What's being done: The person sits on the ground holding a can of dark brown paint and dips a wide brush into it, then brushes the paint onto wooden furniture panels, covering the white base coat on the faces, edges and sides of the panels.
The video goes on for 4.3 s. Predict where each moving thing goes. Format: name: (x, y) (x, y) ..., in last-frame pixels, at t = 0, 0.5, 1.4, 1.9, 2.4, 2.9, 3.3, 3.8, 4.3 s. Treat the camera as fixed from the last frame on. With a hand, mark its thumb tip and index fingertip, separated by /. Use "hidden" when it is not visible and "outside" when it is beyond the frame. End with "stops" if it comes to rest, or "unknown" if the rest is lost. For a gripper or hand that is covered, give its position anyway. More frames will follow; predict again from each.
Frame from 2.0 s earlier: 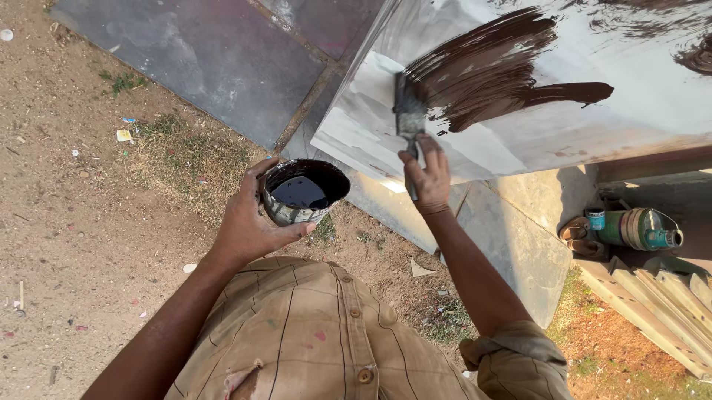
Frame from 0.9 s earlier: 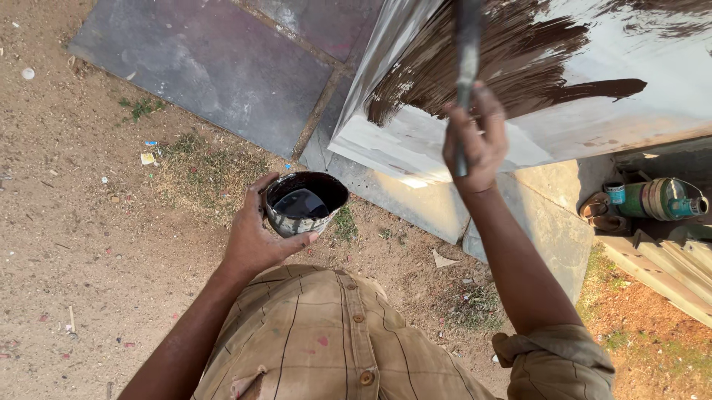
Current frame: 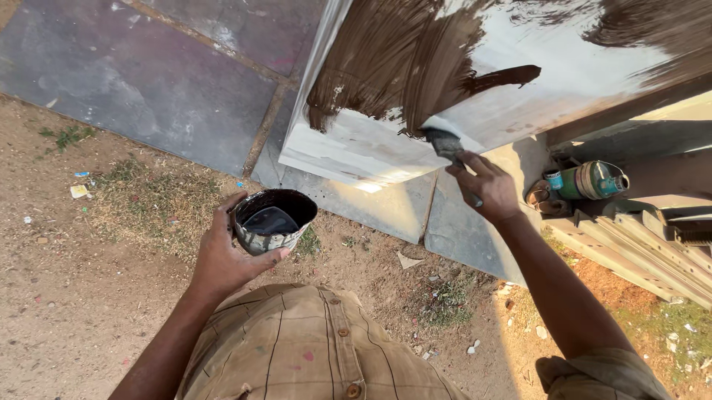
small open can of dark brown paint: (273, 221) (395, 226) (376, 255) (320, 266) (298, 257) (306, 245) (292, 235) (290, 229) (359, 239)
wide paintbrush with gray handle: (454, 156) (496, 170) (468, 127) (419, 128) (386, 128) (361, 126) (328, 135) (327, 146) (428, 77)
left hand: (288, 252)/(240, 194) (412, 253)/(363, 207) (398, 280)/(341, 243) (343, 291)/(281, 255) (320, 281)/(259, 245) (320, 272)/(273, 226) (305, 261)/(259, 214) (302, 256)/(255, 207) (373, 272)/(324, 217)
right hand: (462, 176)/(450, 172) (504, 186)/(497, 186) (461, 161)/(456, 156) (416, 163)/(410, 160) (380, 160)/(378, 159) (359, 157)/(355, 157) (333, 156)/(330, 154) (333, 165)/(326, 161) (432, 100)/(429, 101)

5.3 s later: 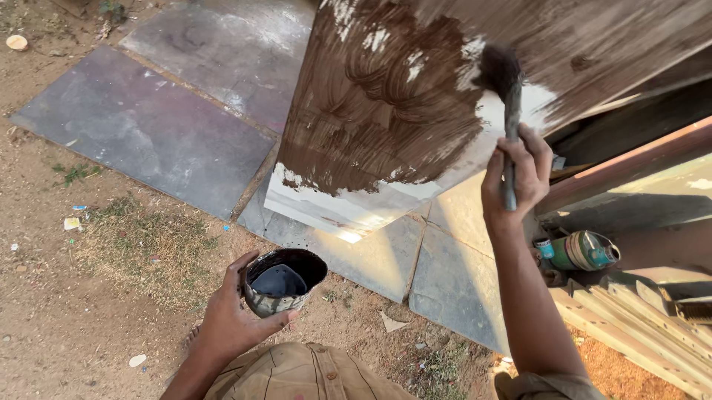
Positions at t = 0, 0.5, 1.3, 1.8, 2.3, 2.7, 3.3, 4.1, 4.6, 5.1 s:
small open can of dark brown paint: (281, 282) (329, 294) (357, 292) (313, 271) (254, 240) (238, 225) (233, 211) (252, 216) (290, 239) (346, 259)
wide paintbrush with gray handle: (512, 117) (505, 153) (479, 145) (425, 114) (376, 69) (320, 70) (407, 48) (464, 172) (423, 198) (560, 182)
left hand: (293, 316)/(252, 251) (337, 329)/(302, 258) (365, 324)/(333, 257) (321, 304)/(290, 234) (259, 274)/(231, 208) (237, 259)/(219, 192) (232, 240)/(219, 179) (251, 245)/(246, 184) (291, 268)/(278, 208) (357, 289)/(326, 232)
right hand: (493, 151)/(494, 144) (509, 190)/(506, 186) (495, 176)/(493, 173) (431, 140)/(431, 135) (367, 107)/(364, 105) (338, 92)/(333, 85) (394, 92)/(398, 82) (467, 170)/(472, 168) (421, 208)/(421, 204) (545, 206)/(556, 199)

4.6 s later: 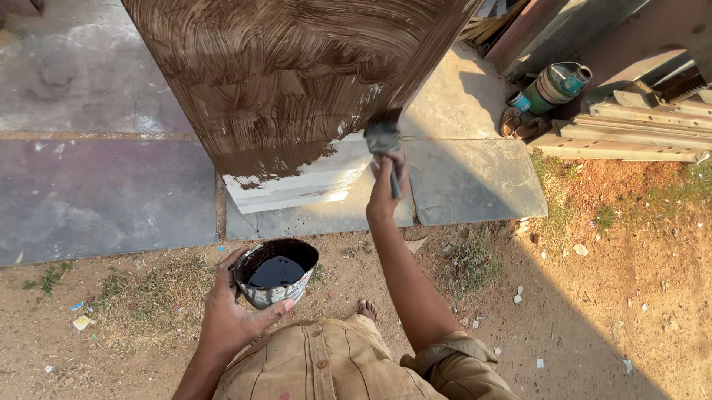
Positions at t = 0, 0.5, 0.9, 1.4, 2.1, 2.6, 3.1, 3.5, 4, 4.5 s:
small open can of dark brown paint: (275, 273) (339, 261) (359, 267) (344, 264) (342, 263) (361, 252) (353, 263) (357, 268) (354, 271) (353, 276)
wide paintbrush with gray handle: (385, 147) (518, 69) (403, 152) (375, 158) (395, 159) (387, 165) (421, 139) (412, 166) (564, 40) (403, 175)
left hand: (292, 302)/(245, 249) (364, 285)/(306, 246) (385, 287)/(319, 254) (373, 289)/(305, 258) (365, 285)/(302, 252) (384, 278)/(328, 239) (377, 287)/(314, 252) (381, 293)/(319, 253) (378, 296)/(318, 256) (376, 302)/(316, 262)
right hand: (387, 158)/(386, 153) (512, 103)/(521, 91) (414, 166)/(409, 157) (387, 176)/(380, 167) (409, 172)/(402, 166) (396, 179)/(389, 172) (425, 163)/(421, 157) (419, 177)/(413, 171) (565, 56)/(561, 36) (411, 191)/(403, 185)

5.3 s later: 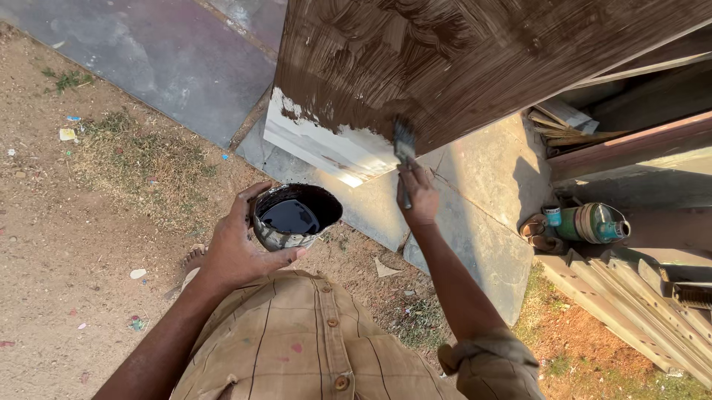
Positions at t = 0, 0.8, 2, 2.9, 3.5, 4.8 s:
small open can of dark brown paint: (294, 218) (275, 200) (163, 116) (148, 98) (182, 123) (195, 148)
wide paintbrush with gray handle: (404, 153) (378, 129) outside outside (317, 23) (299, 105)
left hand: (302, 255)/(267, 186) (280, 239)/(245, 165) (167, 154)/(134, 80) (149, 134)/(122, 63) (181, 161)/(160, 86) (203, 189)/(163, 111)
right hand: (403, 175)/(399, 166) (380, 152)/(373, 145) (372, 13)/outside outside (323, 55)/(312, 34) (294, 115)/(295, 101)

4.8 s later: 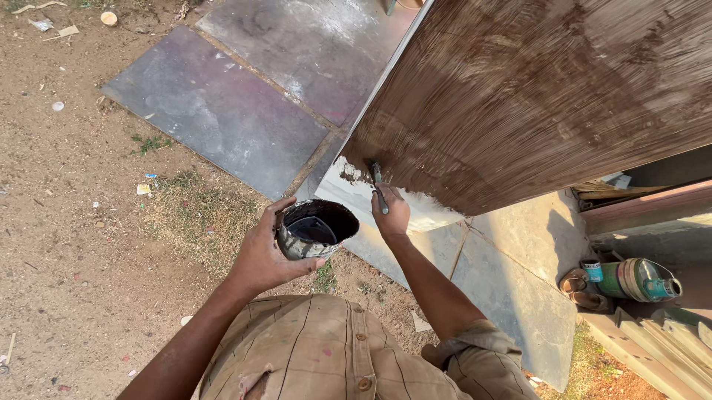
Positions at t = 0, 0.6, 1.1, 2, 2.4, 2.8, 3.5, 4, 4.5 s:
small open can of dark brown paint: (315, 230) (341, 232) (339, 230) (355, 237) (352, 236) (366, 241) (366, 246) (369, 245) (373, 241)
wide paintbrush with gray handle: (378, 183) (493, 96) (556, 60) (484, 135) (544, 119) (453, 178) (429, 190) (600, 101) (447, 214)
left hand: (323, 266)/(289, 199) (348, 265)/(318, 201) (348, 260)/(320, 199) (360, 270)/(334, 205) (359, 268)/(332, 204) (369, 273)/(347, 210) (372, 278)/(345, 211) (372, 278)/(347, 212) (379, 277)/(351, 210)
right hand: (373, 191)/(375, 180) (488, 138)/(486, 126) (546, 102)/(552, 85) (482, 165)/(480, 158) (543, 160)/(546, 145) (449, 200)/(447, 191) (427, 210)/(428, 199) (587, 133)/(588, 124) (445, 224)/(440, 213)

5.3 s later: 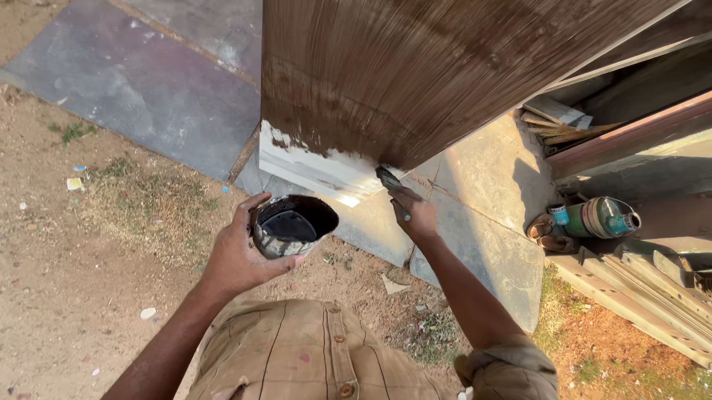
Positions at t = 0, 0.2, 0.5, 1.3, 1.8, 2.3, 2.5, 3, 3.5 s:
small open can of dark brown paint: (293, 227) (304, 229) (316, 233) (302, 241) (275, 234) (223, 217) (196, 207) (202, 218) (235, 289)
wide paintbrush with gray handle: (393, 187) (517, 88) (502, 125) (403, 187) (607, 125) (387, 198) (381, 184) (382, 142) (317, 317)
left hand: (301, 260)/(263, 191) (313, 262)/(277, 196) (322, 269)/(289, 201) (311, 277)/(277, 208) (281, 270)/(250, 201) (226, 255)/(203, 185) (196, 245)/(179, 175) (190, 242)/(197, 194) (232, 310)/(233, 266)
right hand: (393, 200)/(389, 189) (519, 128)/(518, 114) (497, 160)/(503, 151) (395, 205)/(393, 196) (591, 140)/(600, 126) (394, 199)/(396, 196) (392, 188)/(394, 185) (371, 170)/(377, 160) (308, 307)/(303, 307)

